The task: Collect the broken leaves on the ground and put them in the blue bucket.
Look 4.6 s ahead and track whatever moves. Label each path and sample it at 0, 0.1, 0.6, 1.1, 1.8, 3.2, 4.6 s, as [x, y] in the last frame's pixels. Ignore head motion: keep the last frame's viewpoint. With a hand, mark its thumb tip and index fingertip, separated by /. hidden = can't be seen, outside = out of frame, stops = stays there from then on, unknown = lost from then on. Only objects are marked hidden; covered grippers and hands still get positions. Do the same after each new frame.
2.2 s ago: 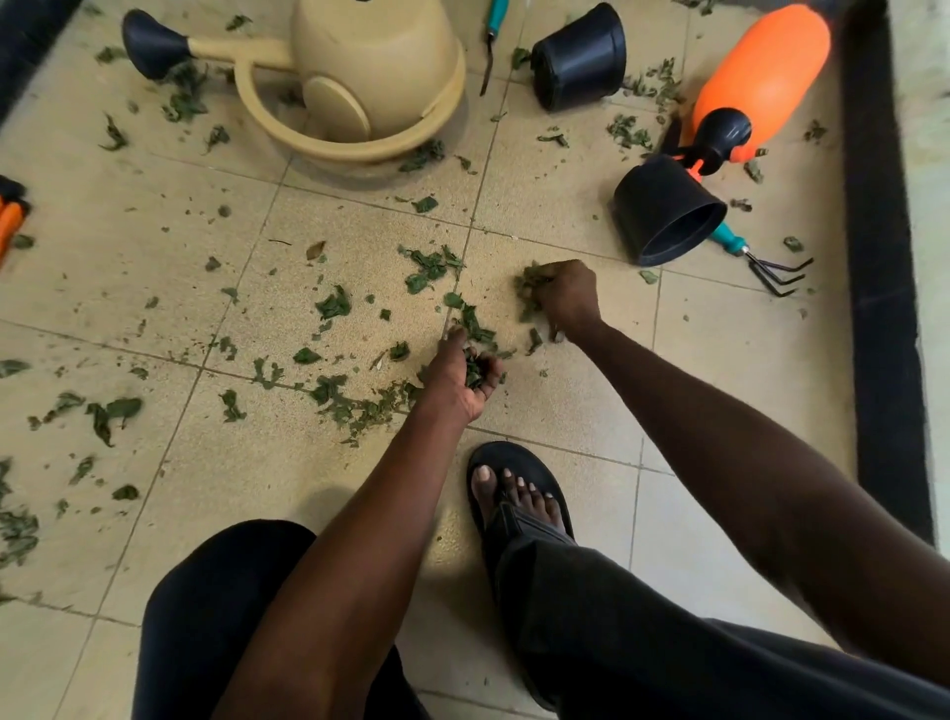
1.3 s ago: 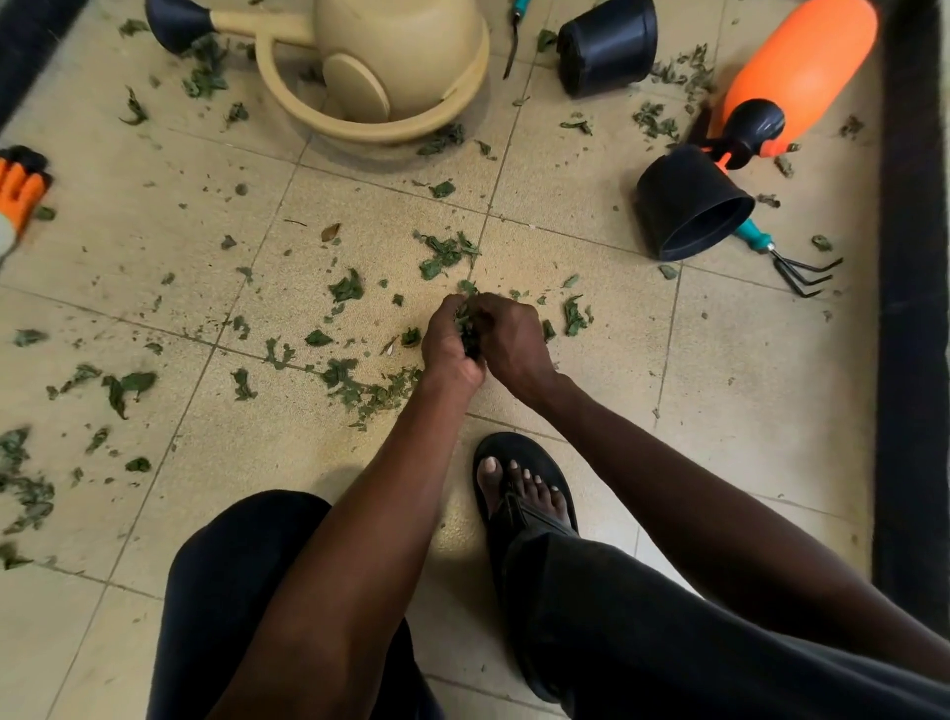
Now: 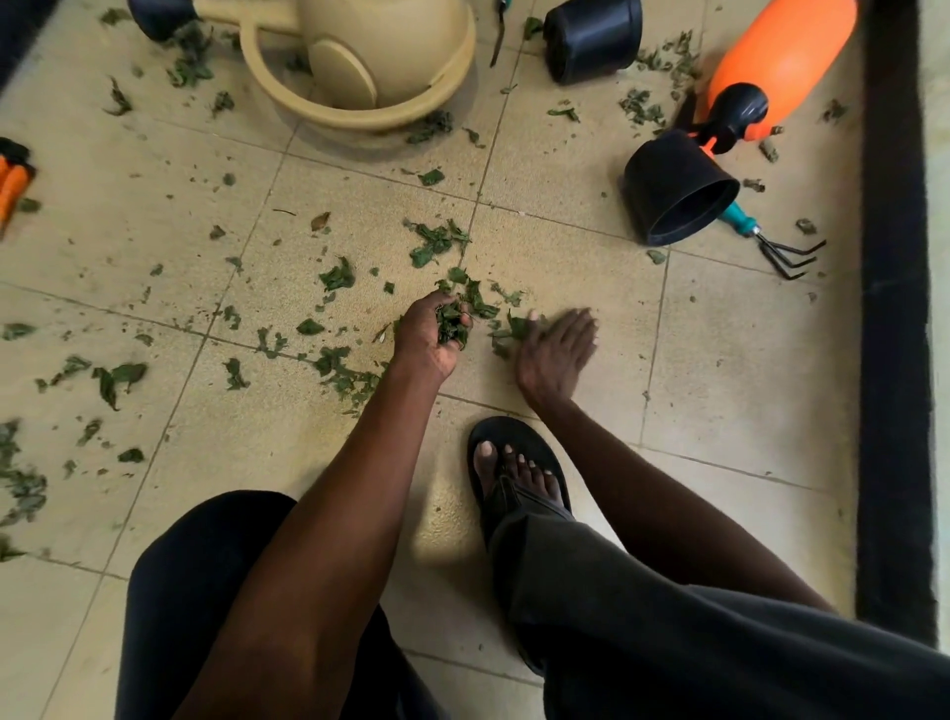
bunch of broken green leaves: [451, 322] [446, 321] [407, 319] [394, 324] [409, 339] [411, 314] [397, 330]
left hand: [462, 304]/[453, 299] [459, 303]/[450, 299] [415, 302]/[407, 300] [398, 304]/[391, 305] [418, 320]/[411, 319] [418, 281]/[419, 285] [412, 306]/[397, 307]
right hand: [540, 317]/[584, 315] [494, 304]/[536, 292] [452, 298]/[500, 295] [430, 327]/[438, 297] [497, 345]/[461, 328] [418, 296]/[410, 296] [478, 340]/[445, 317]

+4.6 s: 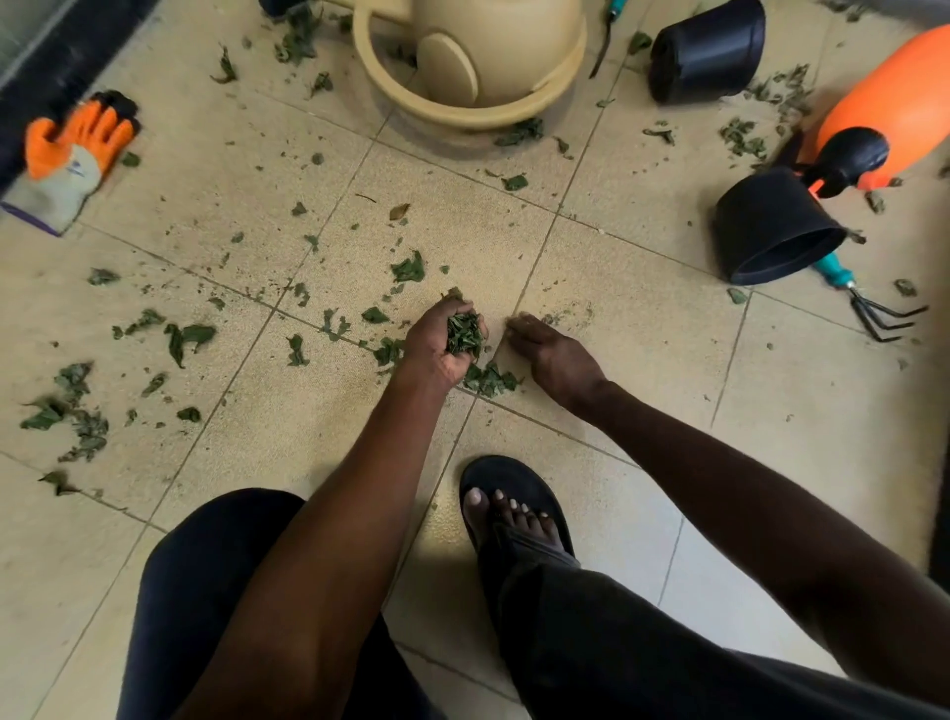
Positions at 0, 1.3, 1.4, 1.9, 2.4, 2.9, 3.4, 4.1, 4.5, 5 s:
bunch of broken green leaves: [463, 333] [477, 324] [474, 327] [433, 327] [385, 326] [360, 327] [342, 332] [291, 328] [270, 334] [247, 332]
left hand: [483, 311]/[466, 309] [494, 303]/[481, 289] [494, 304]/[479, 289] [451, 302]/[434, 294] [396, 299]/[381, 295] [368, 301]/[350, 300] [348, 304]/[328, 304] [296, 298]/[278, 301] [273, 304]/[254, 304] [246, 300]/[227, 304]
right hand: [539, 354]/[509, 326] [578, 294]/[606, 287] [559, 302]/[598, 280] [536, 360]/[583, 345] [503, 367]/[563, 362] [454, 358]/[516, 341] [430, 324]/[483, 301] [363, 320]/[362, 283] [348, 237]/[380, 224] [320, 214]/[354, 189]

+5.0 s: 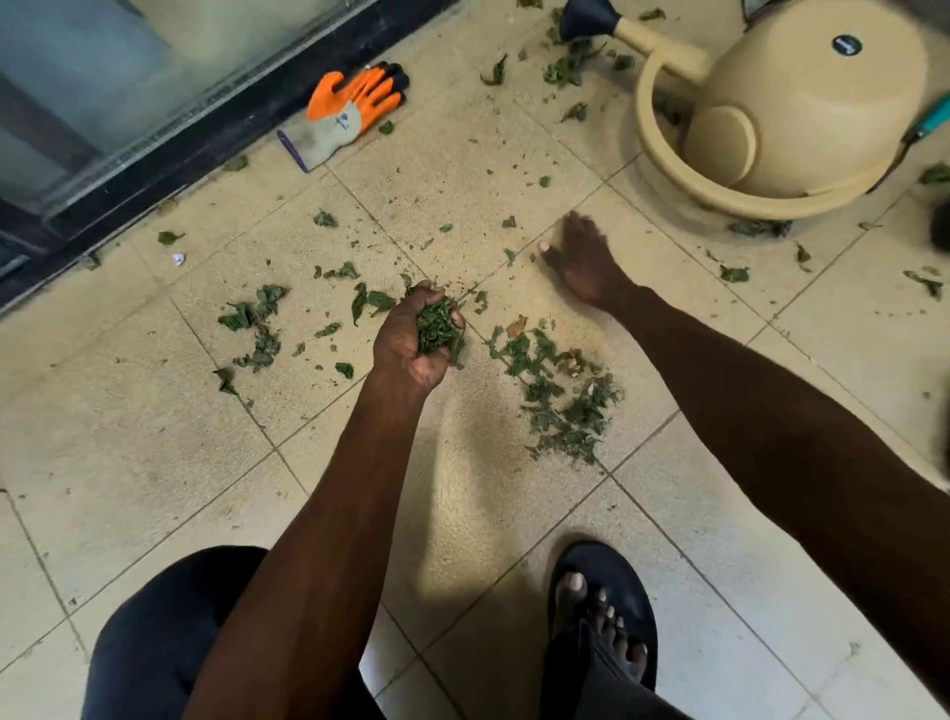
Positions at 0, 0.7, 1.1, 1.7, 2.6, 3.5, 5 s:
bunch of broken green leaves: [438, 327] [376, 326] [369, 334] [422, 354] [490, 363] [457, 369] [503, 398]
left hand: [449, 298]/[435, 297] [383, 298]/[369, 296] [376, 307]/[362, 305] [433, 327]/[418, 326] [506, 340]/[492, 335] [470, 342]/[457, 344] [521, 366]/[529, 363]
right hand: [539, 240]/[570, 223] [451, 267]/[457, 238] [465, 392]/[442, 375] [522, 376]/[501, 344] [588, 485]/[622, 410] [536, 436]/[495, 396] [535, 377]/[529, 374]

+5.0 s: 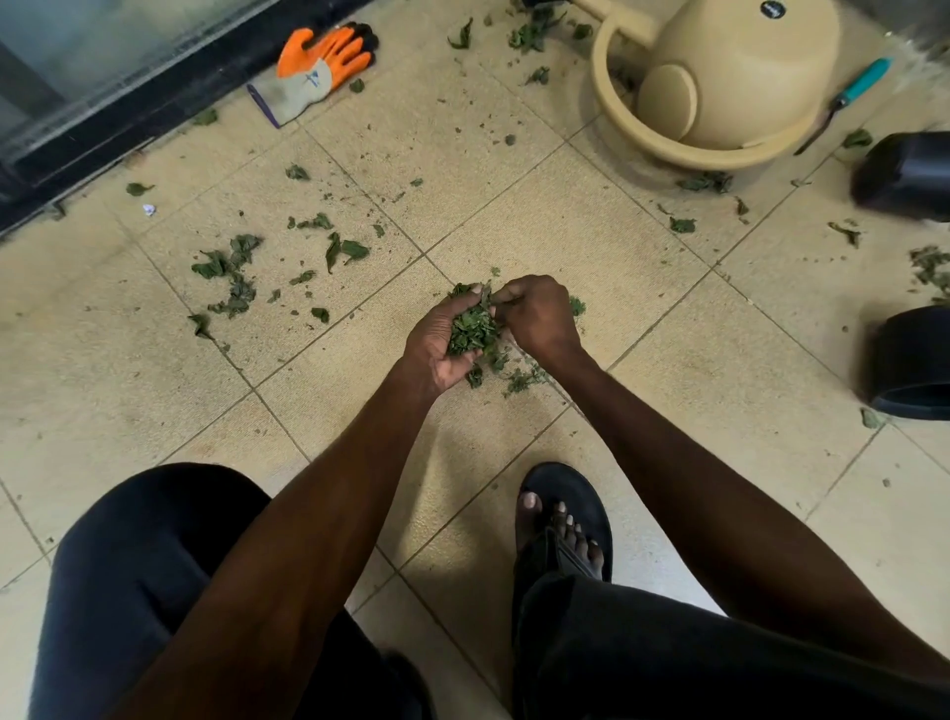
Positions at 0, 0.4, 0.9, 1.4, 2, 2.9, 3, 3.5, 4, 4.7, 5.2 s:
bunch of broken green leaves: [472, 330] [469, 338] [460, 322] [446, 317] [417, 309] [397, 308] [399, 307] [385, 307] [380, 306] [404, 307] [403, 309]
left hand: [487, 298]/[495, 297] [489, 318]/[488, 314] [473, 304]/[465, 301] [459, 297]/[452, 293] [429, 287]/[418, 284] [408, 284]/[396, 283] [409, 285]/[398, 282] [398, 284]/[387, 282] [390, 285]/[380, 281] [414, 284]/[405, 281] [414, 287]/[404, 285]
right hand: [501, 309]/[495, 307] [481, 329]/[500, 299] [568, 288]/[601, 283] [557, 352]/[606, 355] [509, 343]/[564, 351] [482, 296]/[489, 265] [490, 272]/[503, 245] [449, 309]/[444, 284] [458, 377]/[454, 349] [494, 357]/[561, 356] [448, 338]/[489, 291]

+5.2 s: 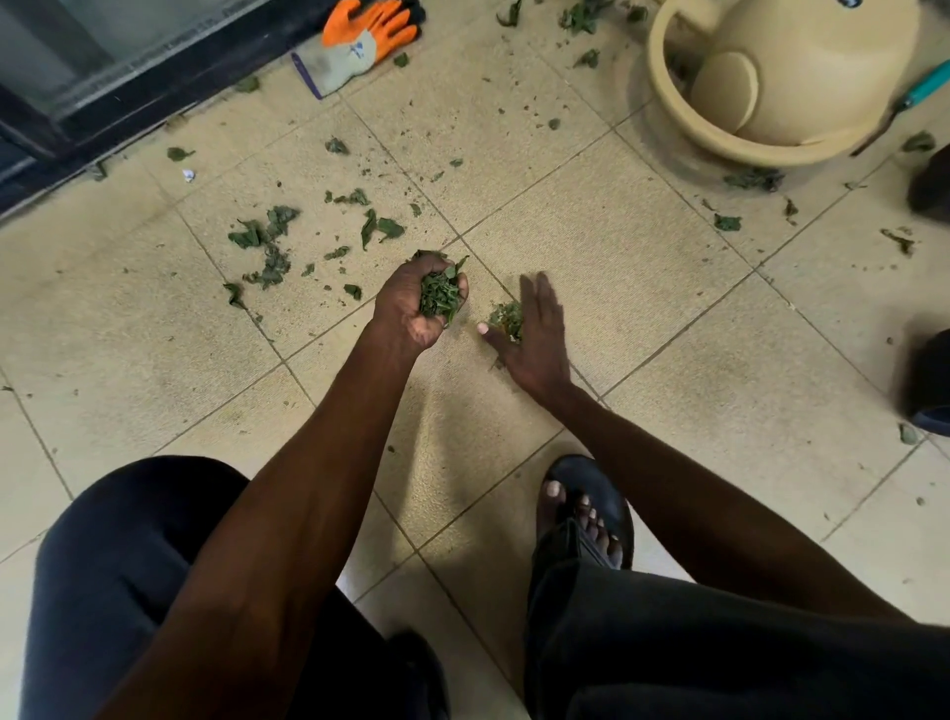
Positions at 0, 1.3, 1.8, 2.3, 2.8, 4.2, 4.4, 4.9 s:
bunch of broken green leaves: [441, 291] [475, 304] [472, 323] [481, 318] [479, 313] [442, 299] [423, 293] [414, 294]
left hand: [453, 269]/[444, 266] [487, 283]/[481, 281] [484, 301]/[481, 300] [486, 276]/[508, 289] [495, 279]/[494, 282] [452, 280]/[445, 275] [434, 272]/[424, 267] [426, 272]/[414, 266]
right hand: [482, 323]/[525, 279] [540, 380]/[532, 372] [573, 315]/[566, 296] [491, 313]/[479, 297] [501, 282]/[513, 255] [471, 337]/[522, 305] [534, 307]/[590, 293] [455, 343]/[462, 301]

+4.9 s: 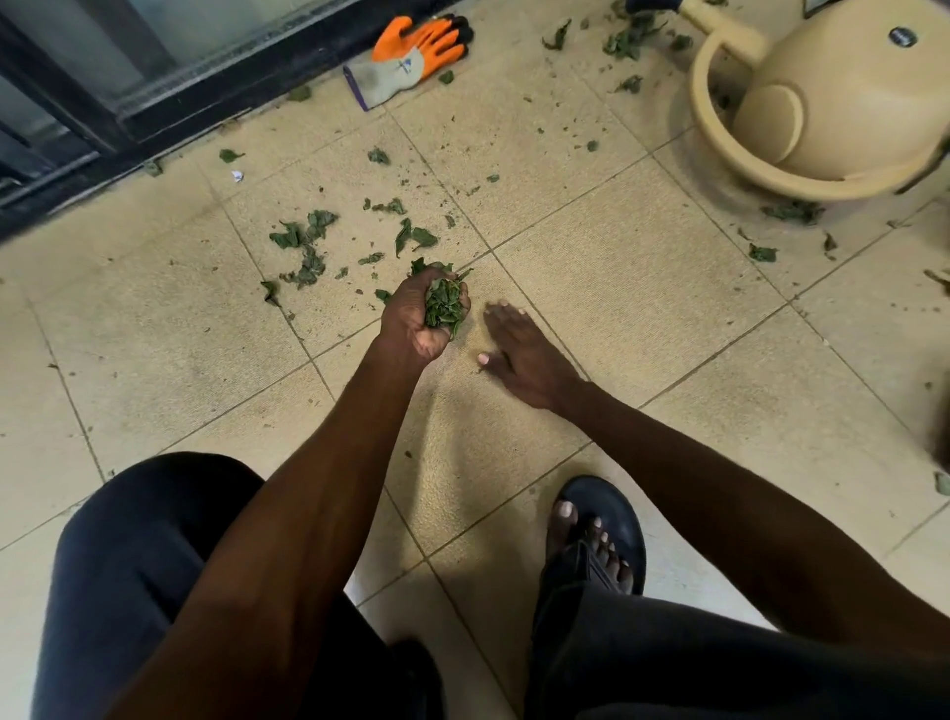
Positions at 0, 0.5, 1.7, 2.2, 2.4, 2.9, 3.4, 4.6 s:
bunch of broken green leaves: [444, 303] [461, 302] [492, 269] hidden hidden hidden hidden outside
left hand: [457, 283]/[446, 276] [474, 284]/[463, 279] outside unknown
right hand: [480, 354]/[489, 313] [528, 390]/[506, 376] [767, 12]/outside unknown

